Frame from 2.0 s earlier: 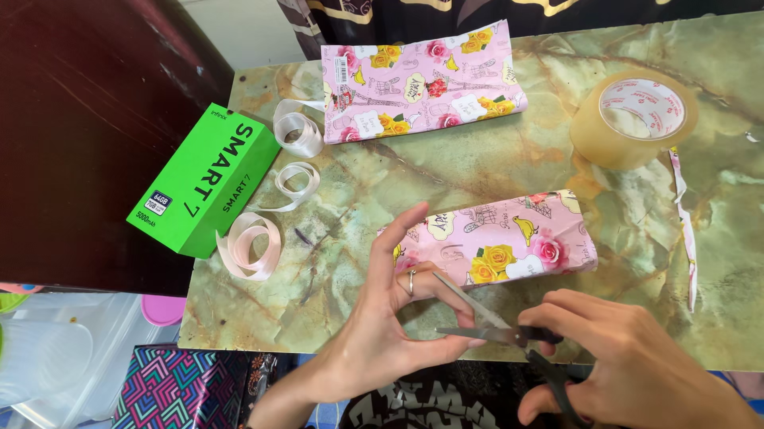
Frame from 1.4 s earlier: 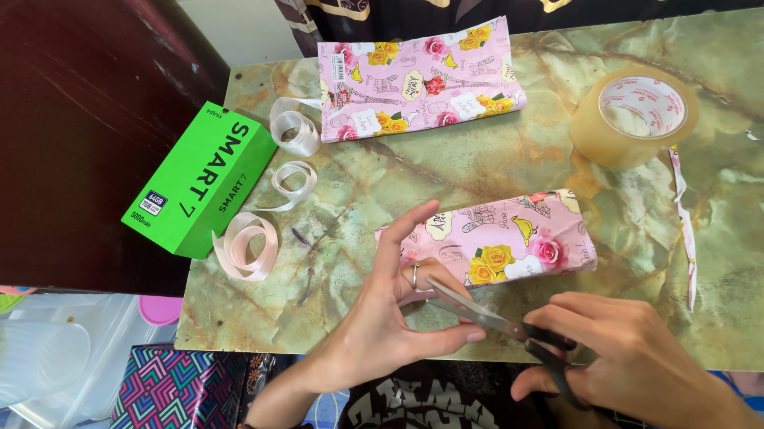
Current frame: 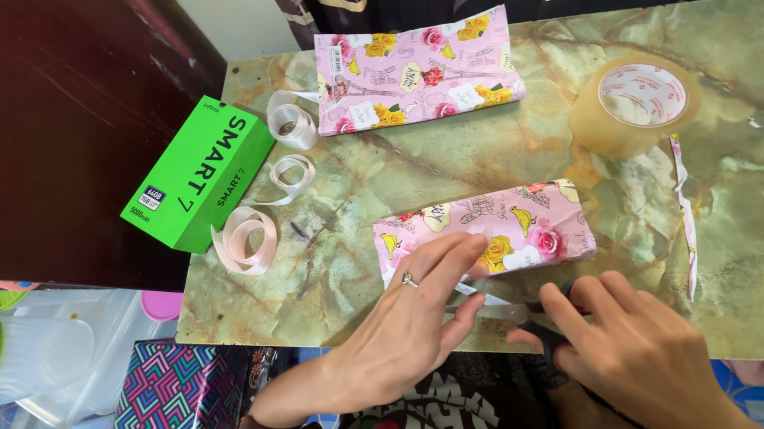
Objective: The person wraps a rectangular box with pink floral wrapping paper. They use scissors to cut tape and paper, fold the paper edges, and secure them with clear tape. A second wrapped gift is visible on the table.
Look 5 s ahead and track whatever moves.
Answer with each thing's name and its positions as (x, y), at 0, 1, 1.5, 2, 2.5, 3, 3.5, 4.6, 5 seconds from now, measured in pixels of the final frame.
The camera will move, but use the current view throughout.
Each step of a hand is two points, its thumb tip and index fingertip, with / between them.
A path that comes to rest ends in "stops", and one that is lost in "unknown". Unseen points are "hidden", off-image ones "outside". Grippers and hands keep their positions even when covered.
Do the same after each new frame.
black and pink scissors: (519, 312) (701, 226) (701, 226) (701, 226) (701, 226) (701, 226) (701, 226) (709, 230) (736, 239)
thin strip of wrapping paper: (686, 214) (686, 214) (686, 214) (686, 214) (686, 214) (686, 214) (686, 214) (686, 214) (730, 142)
piece of clear tape: (475, 272) (488, 298) (501, 299) (494, 269) (490, 273) (486, 265) (483, 256) (487, 279) (450, 283)
left hand: (475, 303)/(471, 243) (476, 310)/(450, 216) (483, 310)/(452, 218) (478, 279)/(458, 239) (476, 278)/(455, 253) (483, 273)/(459, 240) (482, 271)/(449, 234) (477, 295)/(443, 247) (445, 293)/(412, 249)
right hand: (536, 329)/(558, 290) (676, 256)/(709, 221) (511, 304)/(519, 287) (512, 286)/(518, 283) (501, 283)/(506, 279) (499, 282)/(506, 274) (516, 273)/(523, 275) (705, 286)/(761, 258) (730, 296)/outside

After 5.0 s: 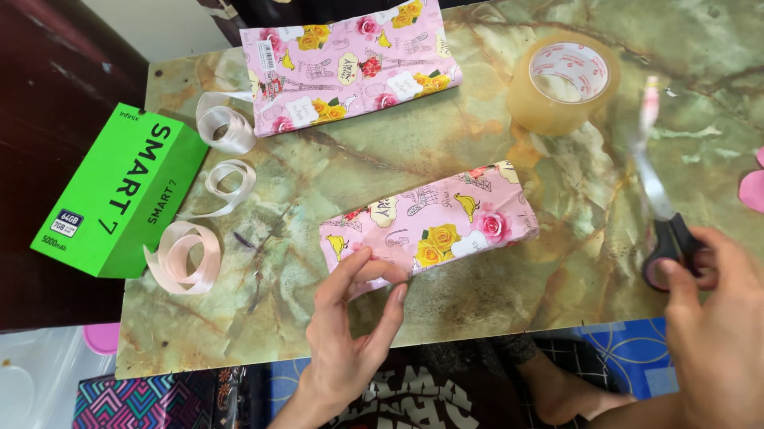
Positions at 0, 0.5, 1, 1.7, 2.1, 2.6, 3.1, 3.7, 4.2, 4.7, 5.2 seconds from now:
black and pink scissors: (660, 209) (677, 217) (498, 301) (542, 296) (559, 271) (548, 290) (509, 297) (442, 344) (431, 344) (495, 314) (622, 200)
thin strip of wrapping paper: (646, 119) (640, 147) (491, 155) stops
piece of clear tape: (402, 281) (403, 284) (439, 268) (431, 306) (441, 304) (442, 300) (437, 284) (378, 323) (400, 338) (384, 327) (425, 306)
left hand: (400, 292)/(359, 251) (403, 293)/(362, 247) (438, 294)/(376, 212) (423, 319)/(389, 247) (425, 326)/(402, 261) (432, 320)/(426, 278) (424, 314)/(434, 281) (374, 342)/(379, 313) (398, 358)/(407, 325) (388, 344)/(387, 255) (443, 329)/(442, 292)
right hand: (659, 262)/(689, 240) (636, 262)/(722, 212) (500, 359)/(508, 285) (457, 316)/(477, 284) (464, 302)/(489, 271) (458, 308)/(480, 279) (447, 295)/(471, 272) (467, 371)/(447, 342) (441, 410)/(432, 348) (467, 336)/(486, 286) (612, 242)/(661, 201)

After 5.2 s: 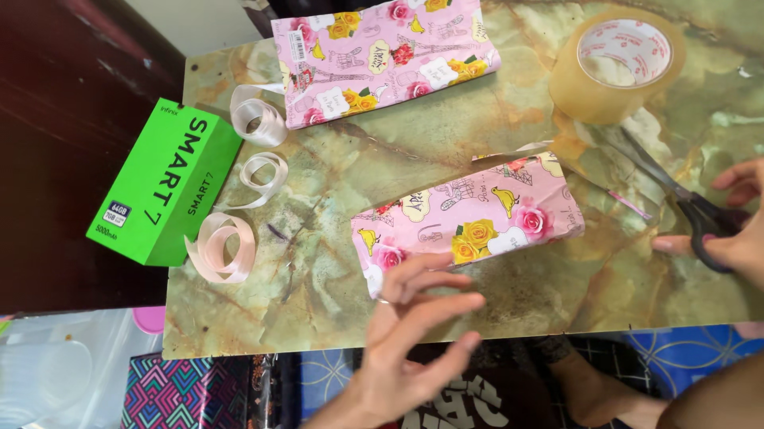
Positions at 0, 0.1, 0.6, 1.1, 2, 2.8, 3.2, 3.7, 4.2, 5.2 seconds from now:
black and pink scissors: (680, 194) (671, 187) (645, 188) stops
piece of clear tape: (458, 311) (466, 307) (502, 289) hidden hidden (455, 268) (455, 259) (447, 257) (450, 265) (474, 293)
left hand: (477, 336)/(477, 298) (491, 344)/(493, 307) (480, 316)/(492, 284) (448, 278)/(446, 258) (457, 277)/(453, 252) (432, 293)/(440, 261) (432, 277)/(449, 254) (432, 288)/(443, 255) (444, 281)/(444, 258) (452, 338)/(409, 258)
right hand: (665, 241)/(727, 196) (666, 242)/(718, 193) (520, 303)/(521, 280) (510, 288)/(514, 283) (500, 271)/(508, 266) (468, 272)/(475, 265) (468, 268)/(475, 262) (484, 256)/(492, 265) (468, 268)/(482, 267) (481, 298)/(491, 283)

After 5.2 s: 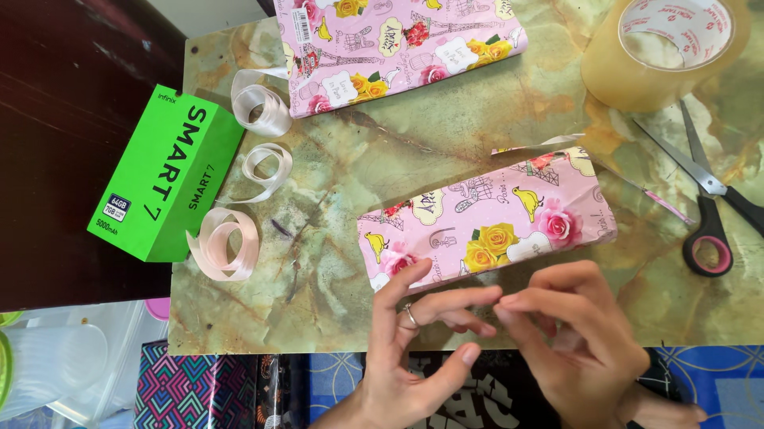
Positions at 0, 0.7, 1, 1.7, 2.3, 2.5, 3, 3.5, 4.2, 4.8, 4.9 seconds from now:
black and pink scissors: (709, 182) (709, 182) (709, 182) (709, 182) (709, 182) (709, 182) (709, 182) (709, 182) (703, 184) outside outside
box wrapped in pink floral paper: (486, 218) (486, 218) (486, 218) (486, 218) (486, 218) (486, 218) (486, 218) (486, 218) (468, 212) (455, 213) (458, 217)
piece of clear tape: (497, 303) (497, 318) (489, 305) (472, 276) (473, 272) (474, 272) (464, 272) hidden hidden hidden hidden
left hand: (471, 350)/(425, 264) (468, 348)/(407, 261) (460, 308)/(454, 299) (441, 293)/(448, 264) (453, 306)/(460, 266) (452, 303)/(462, 263) (452, 288)/(446, 272) (457, 289)/(458, 265) (386, 249)/(386, 219) (443, 289)/(491, 242) (456, 260)/(505, 216)
right hand: (504, 306)/(517, 292) (507, 318)/(522, 311) (524, 296)/(539, 286) (486, 286)/(520, 271) (485, 281)/(508, 282) (485, 279)/(502, 275) (492, 298)/(483, 275) (505, 279)/(499, 261) (708, 247)/(735, 217) outside outside

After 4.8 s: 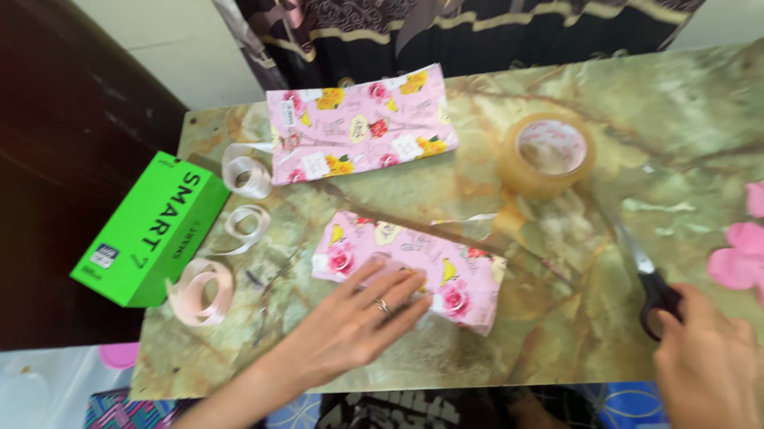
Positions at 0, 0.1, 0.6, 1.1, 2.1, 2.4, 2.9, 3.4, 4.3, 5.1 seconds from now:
black and pink scissors: (645, 268) (701, 244) (642, 131) (640, 178) (657, 172) (744, 136) (548, 266) (549, 223) (565, 183) (640, 81)
roll of clear tape: (547, 155) (547, 155) (555, 152) (546, 179) (587, 174) (619, 162) (637, 163) (637, 163) (637, 163) (595, 152)
piece of clear tape: hidden hidden hidden hidden hidden hidden hidden (549, 166) (553, 170) (439, 119)
left hand: (392, 326)/(427, 288) (401, 301)/(435, 268) (533, 129)/(509, 158) (501, 133)/(512, 150) (562, 141)/(544, 133) (567, 124)/(544, 123) (536, 136)/(530, 143) (543, 156)/(540, 159) (551, 161)/(550, 160) (438, 118)/(439, 115)
right hand: (657, 309)/(675, 286) (685, 291)/(723, 264) (589, 151)/(608, 137) (551, 218)/(593, 161) (573, 198)/(604, 167) (648, 144)/(688, 119) (533, 294)/(513, 294) (535, 236)/(515, 254) (550, 192)/(534, 220) (623, 134)/(643, 104)

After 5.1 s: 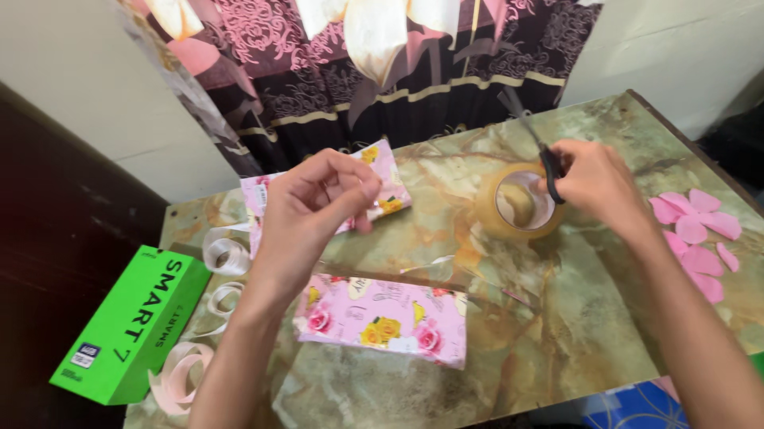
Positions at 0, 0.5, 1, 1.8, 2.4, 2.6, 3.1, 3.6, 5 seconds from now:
black and pink scissors: (541, 145) (406, 103) (365, 113) (381, 134) (360, 206) (349, 206) (347, 204) (346, 199) (493, 286)
roll of clear tape: (521, 203) hidden hidden (489, 213) stops
piece of clear tape: (375, 193) (344, 191) (325, 185) (284, 202) (276, 204) (281, 204) (280, 201) (293, 200) hidden
left hand: (374, 193)/(375, 190) (335, 209)/(337, 203) (322, 199)/(297, 181) (282, 226)/(296, 172) (279, 234)/(294, 182) (282, 233)/(296, 180) (281, 230)/(296, 175) (293, 230)/(311, 178) (336, 413)/(327, 368)
right hand: (540, 186)/(550, 162) (372, 188)/(372, 143) (331, 170)/(335, 136) (400, 192)/(402, 184) (397, 270)/(383, 226) (374, 264)/(360, 223) (370, 272)/(360, 221) (368, 258)/(359, 214) (505, 306)/(511, 285)

